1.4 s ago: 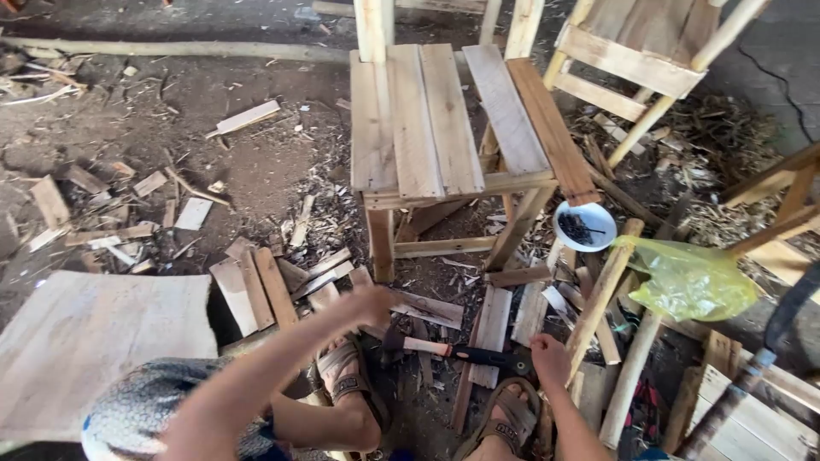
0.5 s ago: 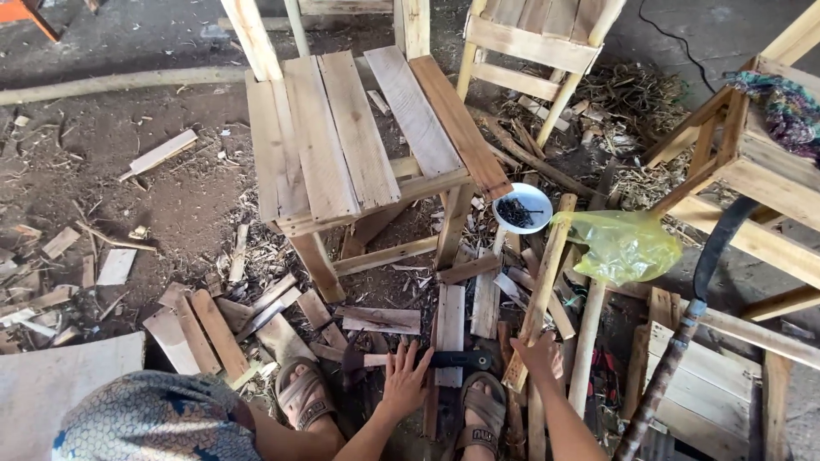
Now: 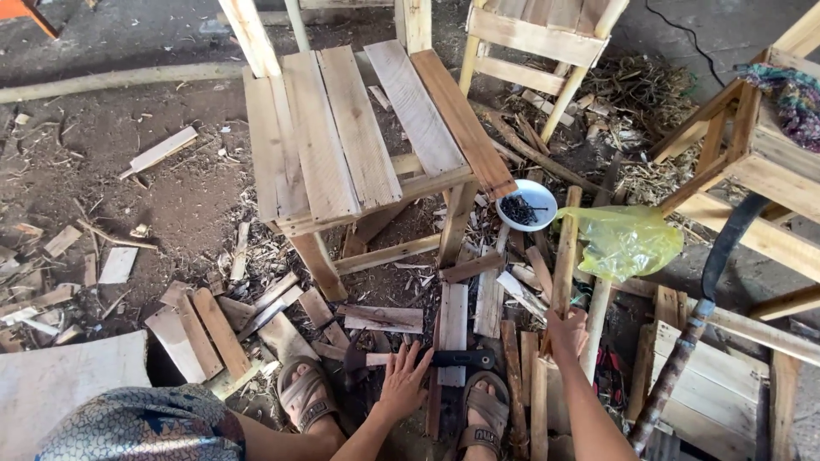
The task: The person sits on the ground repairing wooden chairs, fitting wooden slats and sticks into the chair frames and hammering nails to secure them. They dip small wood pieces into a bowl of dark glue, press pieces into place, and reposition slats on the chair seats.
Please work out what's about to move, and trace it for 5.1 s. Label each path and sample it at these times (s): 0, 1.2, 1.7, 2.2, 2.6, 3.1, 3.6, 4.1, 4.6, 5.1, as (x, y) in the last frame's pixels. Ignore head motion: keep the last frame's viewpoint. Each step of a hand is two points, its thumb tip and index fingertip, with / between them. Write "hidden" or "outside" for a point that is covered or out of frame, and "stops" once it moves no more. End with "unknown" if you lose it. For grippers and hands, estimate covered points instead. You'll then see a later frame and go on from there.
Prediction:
thick wooden pole: (564, 271) (607, 252) (600, 257) stops
white bowl of nails: (527, 205) (527, 205) (527, 205) (527, 205) (527, 205) (520, 208) (573, 192) (556, 203) (549, 190) (555, 203)
left hand: (422, 390)/(431, 350) (408, 383)/(424, 348) (388, 340)/(393, 309) (392, 258)/(386, 257) (388, 266)/(377, 271) (392, 273)/(385, 276) (386, 280)/(379, 277) (386, 274)/(377, 270) (381, 277)/(373, 270) (372, 278)/(375, 271)
right hand: (550, 310)/(569, 313) (581, 313)/(595, 289) (605, 199)/(597, 189) (590, 230)/(585, 223) (553, 225)/(563, 224) (536, 235)/(537, 232) (582, 216)/(589, 218) (563, 228)/(566, 232) (550, 197)/(557, 209) (468, 212)/(473, 203)

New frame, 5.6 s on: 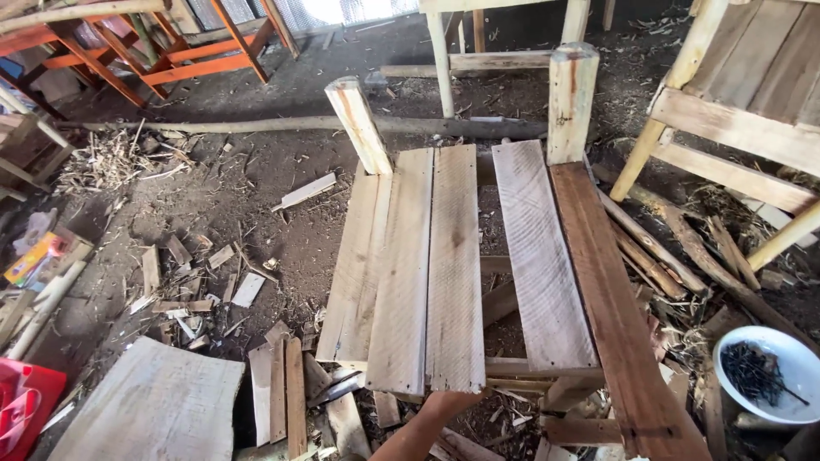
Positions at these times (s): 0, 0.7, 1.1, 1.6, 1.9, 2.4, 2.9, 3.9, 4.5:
narrow wooden slat with nail holes: hidden (670, 244) (706, 317) (516, 303) (513, 251) (503, 248) (511, 250) (501, 261) (527, 266)
left hand: (450, 369)/(464, 356) (474, 368)/(467, 368) (478, 441)/(488, 409) (512, 289)/(508, 280) (510, 244)/(507, 232) (502, 246)/(500, 234) (504, 246)/(496, 231) (491, 257)/(483, 229) (467, 229)/(460, 213)
right hand: (593, 297)/(597, 283) (690, 298)/(685, 287) (766, 435)/(728, 424) (536, 421)/(537, 380) (569, 393)/(566, 362) (521, 378)/(521, 346) (531, 365)/(521, 344) (518, 372)/(514, 350) (572, 364)/(569, 365)

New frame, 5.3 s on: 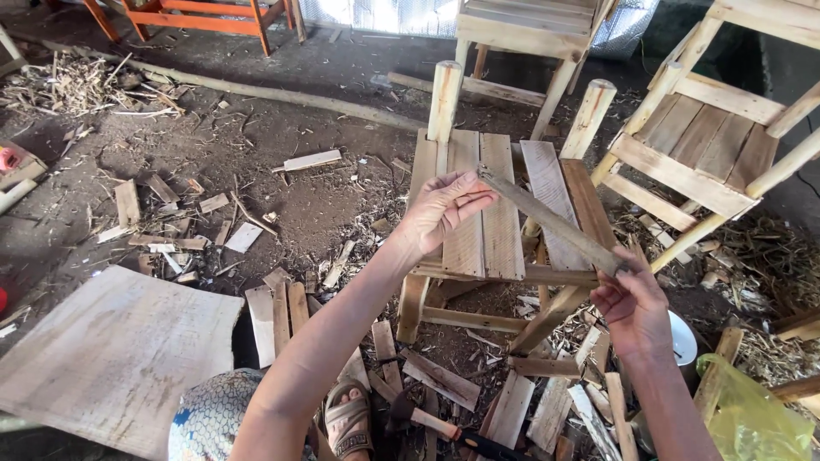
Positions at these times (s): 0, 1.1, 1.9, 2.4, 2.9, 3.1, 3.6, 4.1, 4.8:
narrow wooden slat with nail holes: (553, 223) (516, 230) (517, 248) (495, 263) (494, 279) (515, 250) (565, 284) (579, 285) (585, 290)
left hand: (469, 172)/(475, 174) (454, 186)/(464, 178) (443, 192)/(440, 180) (454, 200)/(455, 167) (493, 231)/(480, 182) (513, 254)/(518, 212) (558, 296)/(575, 260) (576, 297)/(596, 255) (571, 298)/(600, 267)
right hand: (624, 271)/(622, 252) (565, 303)/(571, 282) (581, 319)/(595, 304) (539, 338)/(533, 321) (504, 359)/(486, 348) (546, 318)/(542, 301) (575, 277)/(580, 278) (601, 265)/(601, 274) (600, 285)/(594, 291)

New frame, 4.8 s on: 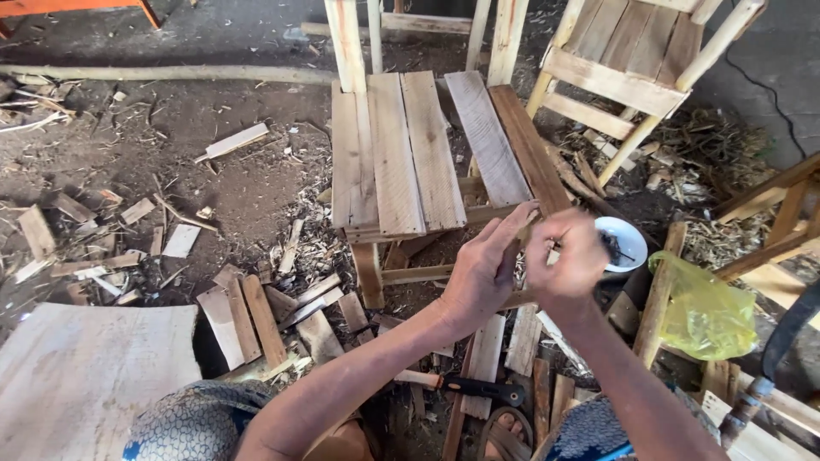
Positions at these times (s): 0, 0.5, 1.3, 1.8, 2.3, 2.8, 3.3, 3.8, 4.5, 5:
narrow wooden slat with nail holes: (523, 233) (517, 234) (418, 255) (419, 247) (496, 272) (496, 284) (487, 282) (482, 265) (474, 270) (470, 348)
left hand: (511, 244)/(532, 206) (516, 241)/(526, 196) (433, 185)/(431, 177) (443, 192)/(449, 181) (511, 236)/(527, 188) (479, 227)/(473, 188) (437, 231)/(442, 223) (449, 229)/(447, 229) (445, 240)/(455, 213) (486, 264)/(501, 239)
right hand: (540, 224)/(535, 232) (590, 190)/(592, 212) (601, 308)/(596, 307) (674, 226)/(665, 223) (535, 256)/(532, 227) (490, 307)/(470, 285) (489, 315)/(475, 277) (505, 305)/(511, 261) (496, 313)/(497, 273) (516, 268)/(516, 241)

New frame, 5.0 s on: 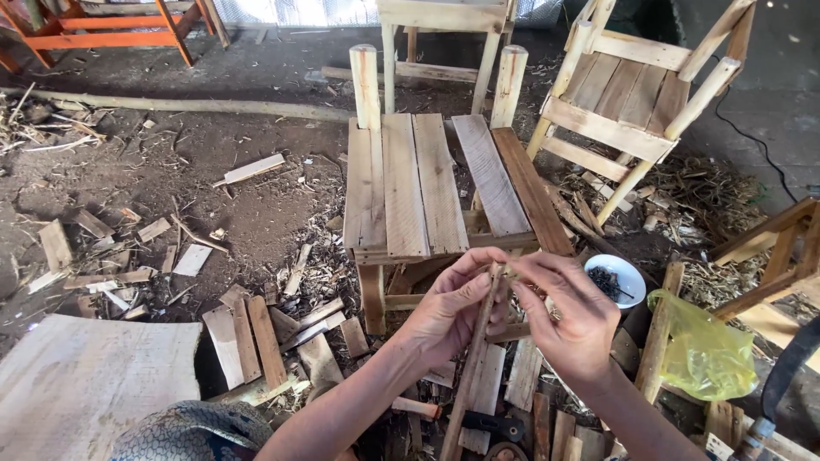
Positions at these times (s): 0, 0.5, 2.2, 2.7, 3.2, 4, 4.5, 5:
narrow wooden slat with nail holes: (473, 359) (505, 289) (413, 265) (416, 275) (487, 273) (477, 334) (476, 333) (476, 324)
left hand: (488, 278)/(503, 256) (517, 304)/(525, 259) (420, 206)/(419, 197) (429, 213)/(436, 211) (487, 277)/(509, 241) (494, 288)/(515, 251) stops
right hand: (517, 284)/(516, 258) (535, 277)/(536, 277) (604, 343)/(598, 330) (627, 263)/(622, 256) (548, 249)/(529, 235) (522, 278)/(521, 272) (528, 268)/(521, 274) (526, 272)/(525, 254)

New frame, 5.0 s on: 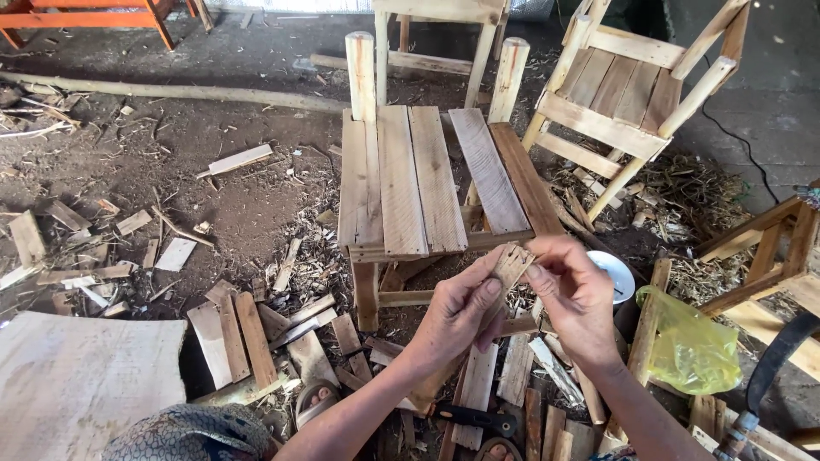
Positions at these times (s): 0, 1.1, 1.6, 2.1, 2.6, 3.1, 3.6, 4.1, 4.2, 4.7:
narrow wooden slat with nail holes: (474, 320) (468, 328) (463, 341) (461, 341) (435, 306) (431, 284) (428, 275) (478, 304) (499, 311) (522, 310)
left hand: (495, 284)/(512, 243) (499, 289)/(507, 258) (495, 301)/(502, 275) (488, 289)/(500, 265) (420, 237)/(428, 220) (398, 230)/(397, 204) (410, 246)/(420, 232) (529, 381)/(485, 398) (561, 415)/(537, 381) (518, 330)/(530, 299)
right hand: (526, 267)/(525, 249) (600, 265)/(597, 264) (639, 274)/(643, 278) unknown

